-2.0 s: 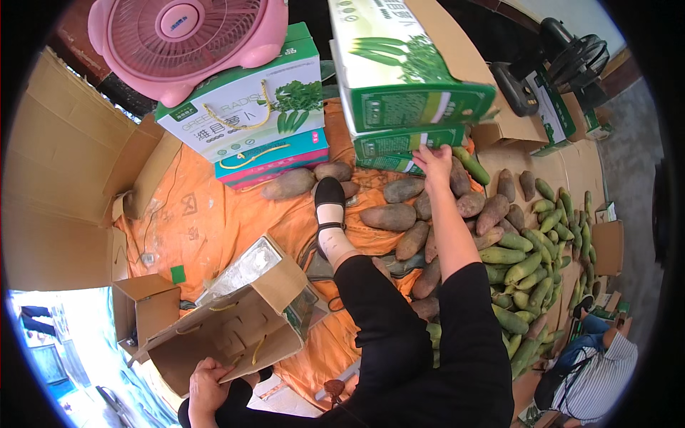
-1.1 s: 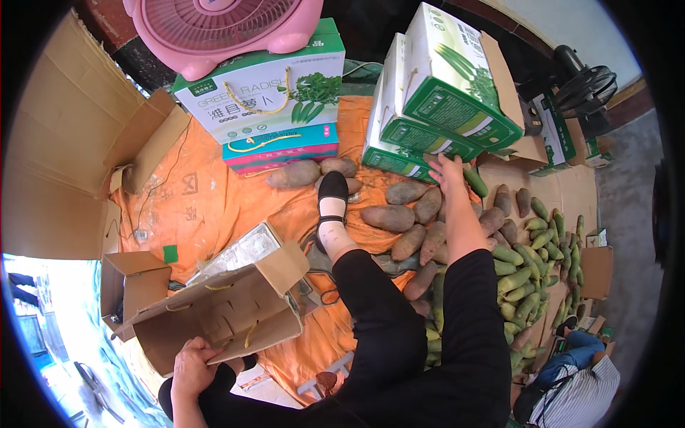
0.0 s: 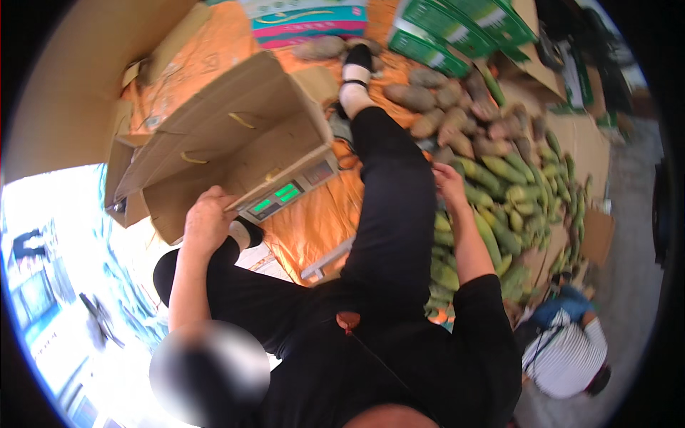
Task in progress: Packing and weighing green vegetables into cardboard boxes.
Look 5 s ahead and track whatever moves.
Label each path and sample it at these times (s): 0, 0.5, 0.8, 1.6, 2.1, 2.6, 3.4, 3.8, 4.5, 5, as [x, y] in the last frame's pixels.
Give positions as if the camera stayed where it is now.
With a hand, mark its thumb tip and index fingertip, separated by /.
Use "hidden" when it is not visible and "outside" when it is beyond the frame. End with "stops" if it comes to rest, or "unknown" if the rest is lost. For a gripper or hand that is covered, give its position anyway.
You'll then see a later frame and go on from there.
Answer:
green radish: hidden [425, 215] [418, 212] [449, 152] [203, 158] [225, 164] [255, 173] stops
thick dark green radish: hidden hidden hidden hidden hidden [453, 222] [434, 206] [440, 208] [414, 103] [247, 125]
right hand: [433, 172]/[432, 165] [424, 241]/[430, 230] [430, 225]/[433, 209] [452, 177]/[466, 152] [248, 152]/[229, 127] [233, 182]/[228, 175] [441, 201]/[457, 202] [430, 202]/[446, 206] [393, 136]/[422, 85] [229, 118]/[252, 115]

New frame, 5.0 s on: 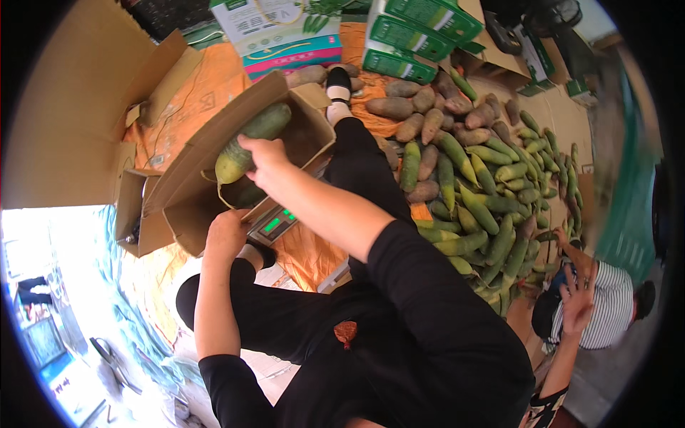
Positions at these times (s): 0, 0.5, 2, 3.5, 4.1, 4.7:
open cardboard box with yellow handles: [236, 166] [245, 159] [247, 156] [242, 161] stops
thick dark green radish: [253, 141] [294, 133] [290, 141] stops
green radish: hidden hidden hidden [401, 124] [253, 177] [253, 177]
right hand: [237, 136]/[254, 135] [257, 137]/[278, 132] [467, 113]/[482, 109] [442, 148]/[425, 132] [261, 158]/[260, 145] [455, 241]/[453, 226]

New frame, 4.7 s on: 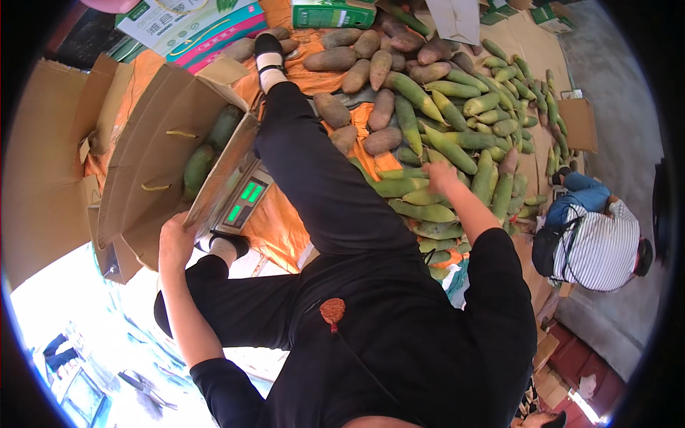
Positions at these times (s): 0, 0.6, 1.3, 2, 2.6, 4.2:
green radish: [426, 196] [413, 159] [156, 149] [223, 161] stops
right hand: [431, 187]/[427, 172] [422, 179]/[419, 159] [179, 166]/[154, 137] [379, 136]/[376, 125] [399, 190]/[390, 179] [208, 100]/[199, 86]

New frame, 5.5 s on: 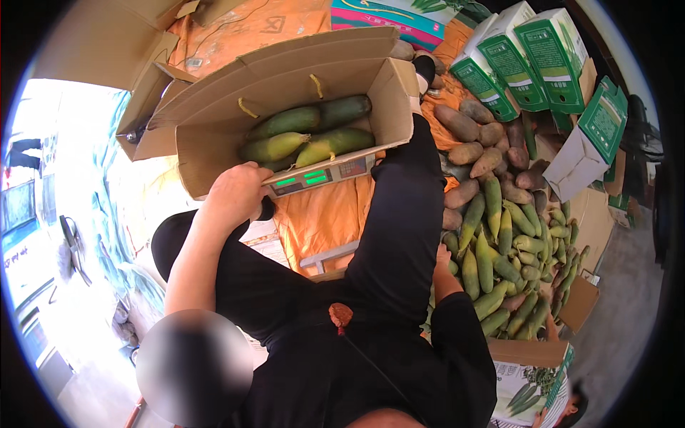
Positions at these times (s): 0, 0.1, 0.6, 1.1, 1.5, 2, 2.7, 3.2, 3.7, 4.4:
green radish: hidden hidden [494, 155] [338, 90] [332, 120] stops
green radish: [471, 219] [471, 219] [471, 219] [471, 219] [471, 219] [471, 219] [466, 214] [473, 201] [375, 82] [265, 122]
right hand: [427, 253]/[432, 241] [433, 239]/[442, 229] [490, 169]/[512, 148] [351, 114]/[358, 68] [478, 167]/[483, 162] [464, 225]/[483, 219] [456, 220]/[472, 223] [470, 209]/[474, 204] [393, 142]/[399, 87] [465, 197]/[470, 185]

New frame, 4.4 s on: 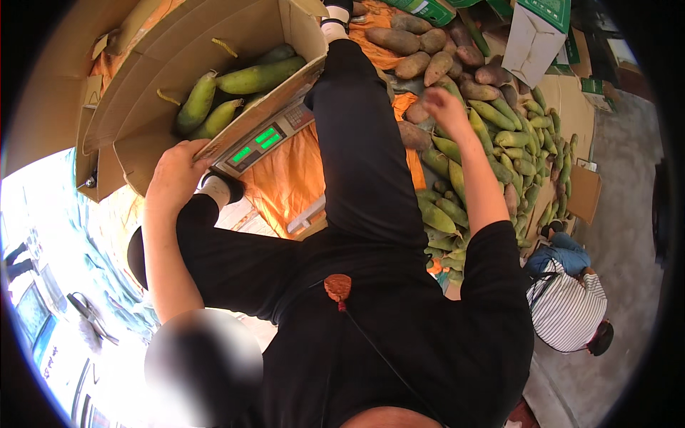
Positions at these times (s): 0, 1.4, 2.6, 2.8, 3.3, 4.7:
open cardboard box with yellow handles: [209, 86] [212, 92] [195, 93] [195, 93] [204, 86] [195, 92]
green radish: hidden [441, 160] [260, 68] [267, 91] stops
left hand: [209, 160]/[211, 143] [206, 163]/[207, 148] [192, 144]/[189, 136] [140, 132]/[133, 123] [116, 143]/[102, 149] [148, 155]/[143, 167]
right hand: [425, 105]/[427, 93] [442, 182]/[452, 164] [269, 57]/[258, 31] [293, 21]/outside [308, 19]/[324, 12] [294, 12]/[306, 10]

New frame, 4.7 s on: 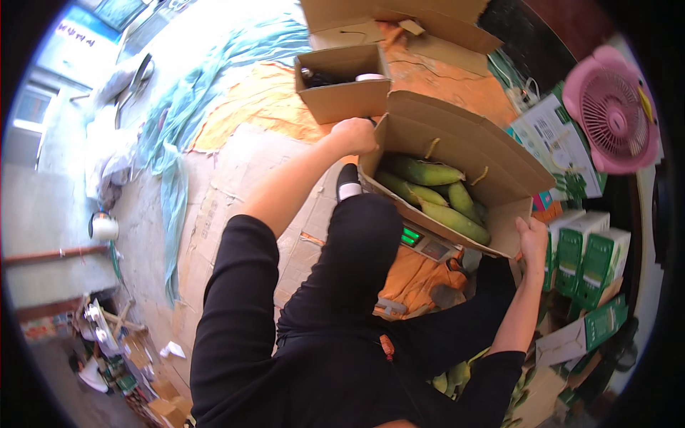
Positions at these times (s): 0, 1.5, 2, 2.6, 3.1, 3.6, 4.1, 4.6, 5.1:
open cardboard box with yellow handles: [449, 180] [240, 285] [233, 276] [255, 258] hidden hidden hidden hidden hidden
green and white radish gift box: [581, 334] [581, 334] [581, 334] [581, 334] [581, 334] [588, 334] [589, 329] [568, 331] [529, 289]
left hand: [379, 147]/[361, 142] [201, 298]/[198, 300] [273, 279]/[271, 279] [290, 256]/[288, 243] [262, 274]/[263, 269] [296, 220]/[296, 217] [340, 171]/[340, 167] [467, 198]/[473, 195] [461, 213]/[464, 209]
right hand: [519, 221]/[521, 224] [274, 261]/[291, 255] [263, 215]/[268, 213] [516, 213]/[514, 210] [569, 315]/[582, 312] [557, 351]/[574, 349] [575, 341]/[590, 342] [527, 358]/[545, 361] [564, 328]/[580, 327]

